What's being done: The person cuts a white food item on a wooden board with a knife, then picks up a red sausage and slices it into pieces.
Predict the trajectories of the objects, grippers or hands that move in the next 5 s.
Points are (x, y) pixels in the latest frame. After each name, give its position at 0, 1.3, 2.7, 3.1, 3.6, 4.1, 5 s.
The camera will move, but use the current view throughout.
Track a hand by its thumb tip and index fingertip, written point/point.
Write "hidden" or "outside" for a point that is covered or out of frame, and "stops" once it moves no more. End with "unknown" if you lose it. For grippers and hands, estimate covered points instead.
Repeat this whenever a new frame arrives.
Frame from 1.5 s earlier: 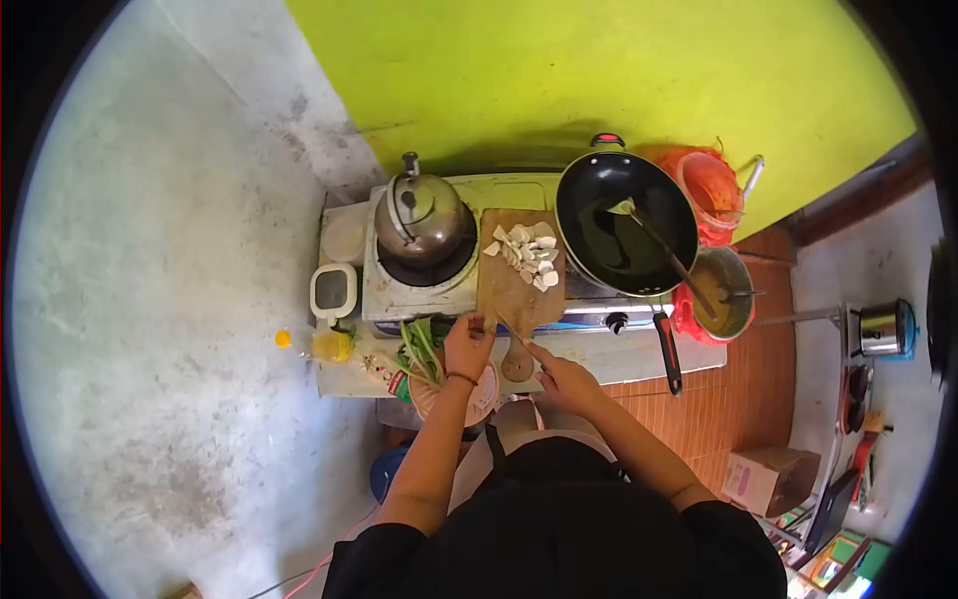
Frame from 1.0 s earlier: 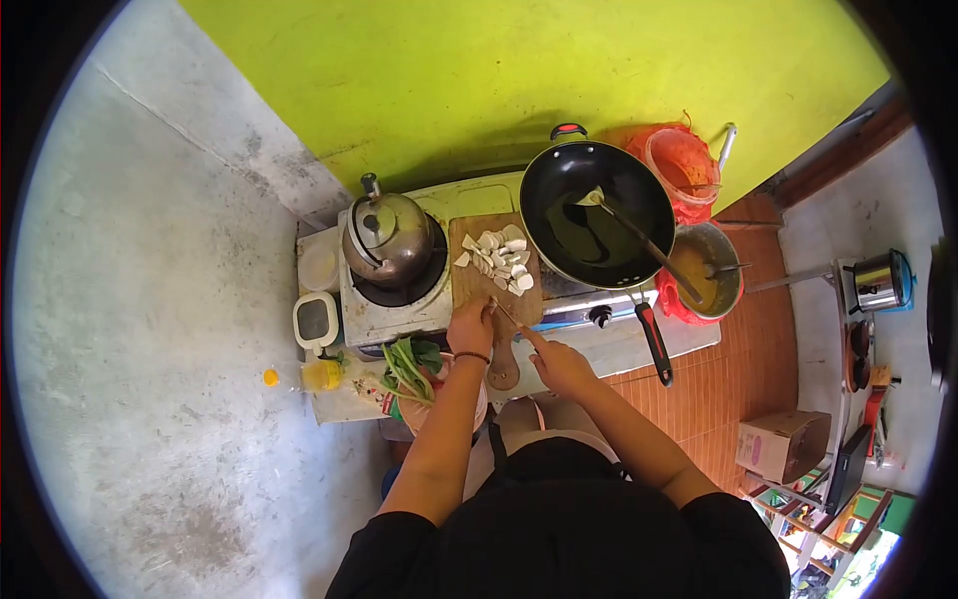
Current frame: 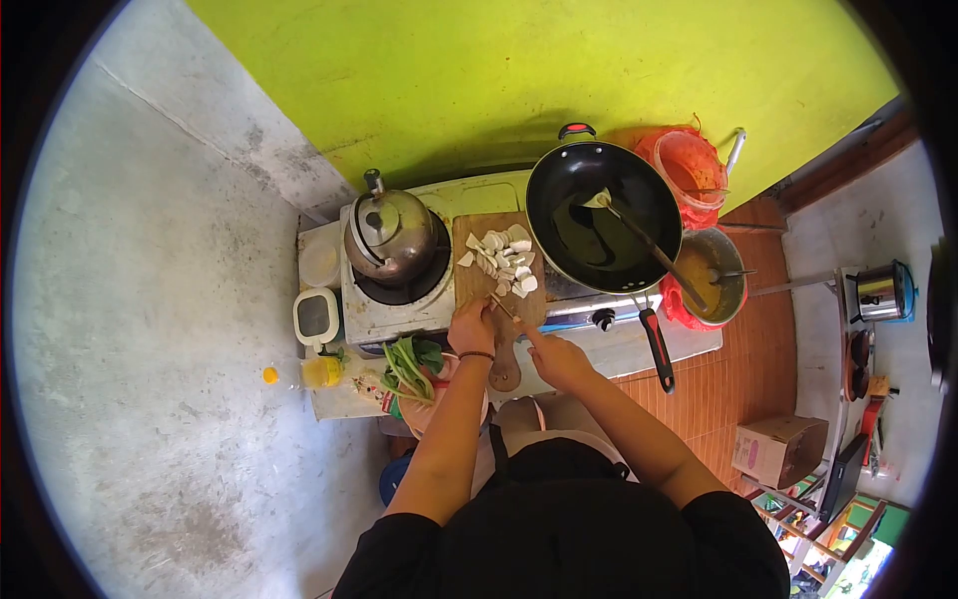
small kitchen knife: (515, 319) (512, 321) (521, 305) (519, 305) (493, 352) (471, 397) (490, 395)
small white food piece: (493, 304) (489, 307) (490, 283) (491, 276) hidden hidden hidden
left hand: (487, 307)/(486, 304) (484, 310)/(483, 306) (489, 297)/(484, 278) (490, 297)/(486, 275) (462, 345)/(452, 324) (441, 396)/(430, 380) (461, 382)/(450, 374)
right hand: (534, 352)/(523, 321) (532, 357)/(522, 330) (547, 332)/(528, 308) (540, 335)/(525, 306) (521, 381)/(502, 354) (501, 417)/(478, 395) (515, 419)/(496, 394)

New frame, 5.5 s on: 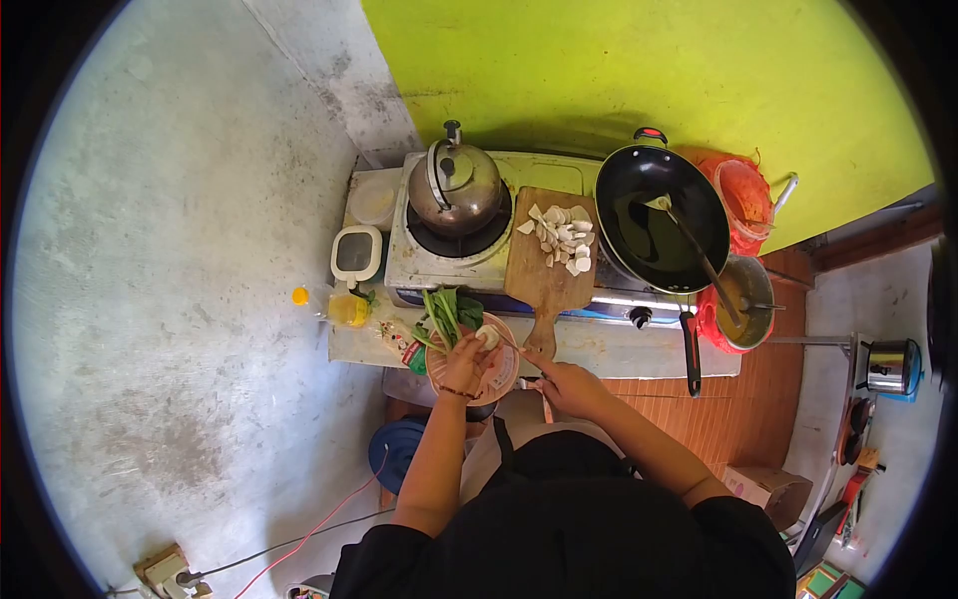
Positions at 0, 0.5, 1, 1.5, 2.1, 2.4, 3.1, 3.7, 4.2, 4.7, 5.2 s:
small kitchen knife: (521, 350) (562, 327) (571, 296) (565, 288) (569, 291) (565, 294) (559, 290) (561, 293) (555, 293) stops
round white food piece: (486, 337) (530, 307) (543, 271) (545, 265) (546, 272) stops
left hand: (478, 335)/(483, 329) (534, 311)/(526, 297) (546, 282)/(536, 262) (543, 278)/(537, 257) (547, 284)/(542, 263) (541, 285)/(538, 265) (539, 285)/(540, 264) (531, 282)/(529, 268) (528, 282)/(526, 273) (531, 285)/(526, 273) (541, 290)/(533, 268)
right hand: (541, 385)/(529, 352) (579, 369)/(573, 331) (582, 336)/(580, 297) (577, 326)/(574, 292) (578, 331)/(575, 299) (577, 334)/(574, 298) (568, 328)/(563, 291) (573, 332)/(568, 298) (566, 339)/(560, 297) (561, 333)/(551, 291) (560, 328)/(557, 293)

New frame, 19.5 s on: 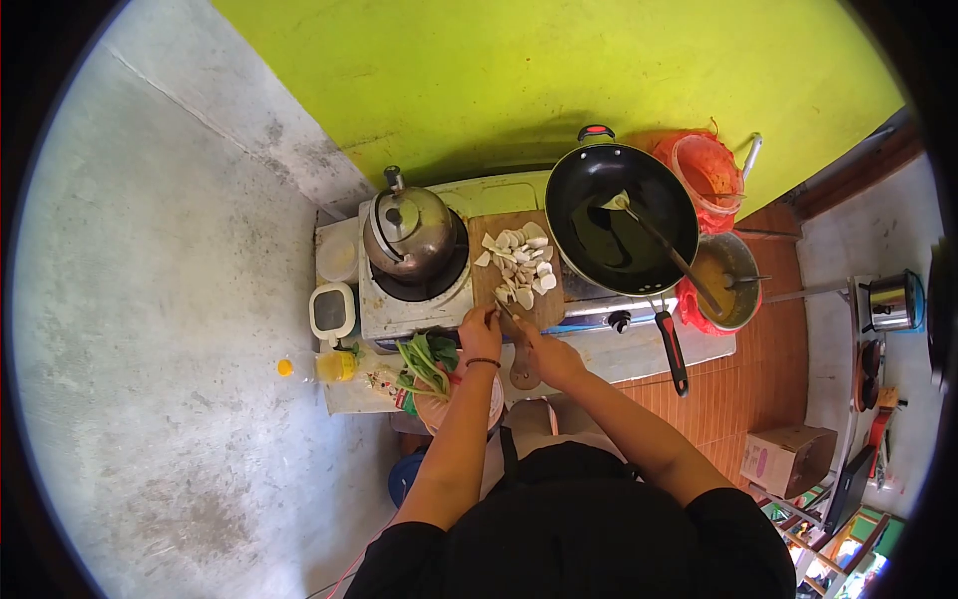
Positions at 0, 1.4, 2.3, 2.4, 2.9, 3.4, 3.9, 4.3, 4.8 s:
right hand: (530, 353)/(521, 318) (544, 367)/(531, 334) (547, 361)/(537, 329) (547, 360)/(536, 329) (544, 365)/(530, 329) (540, 355)/(527, 317) (547, 352)/(525, 316) (548, 361)/(520, 323) (539, 352)/(517, 313)

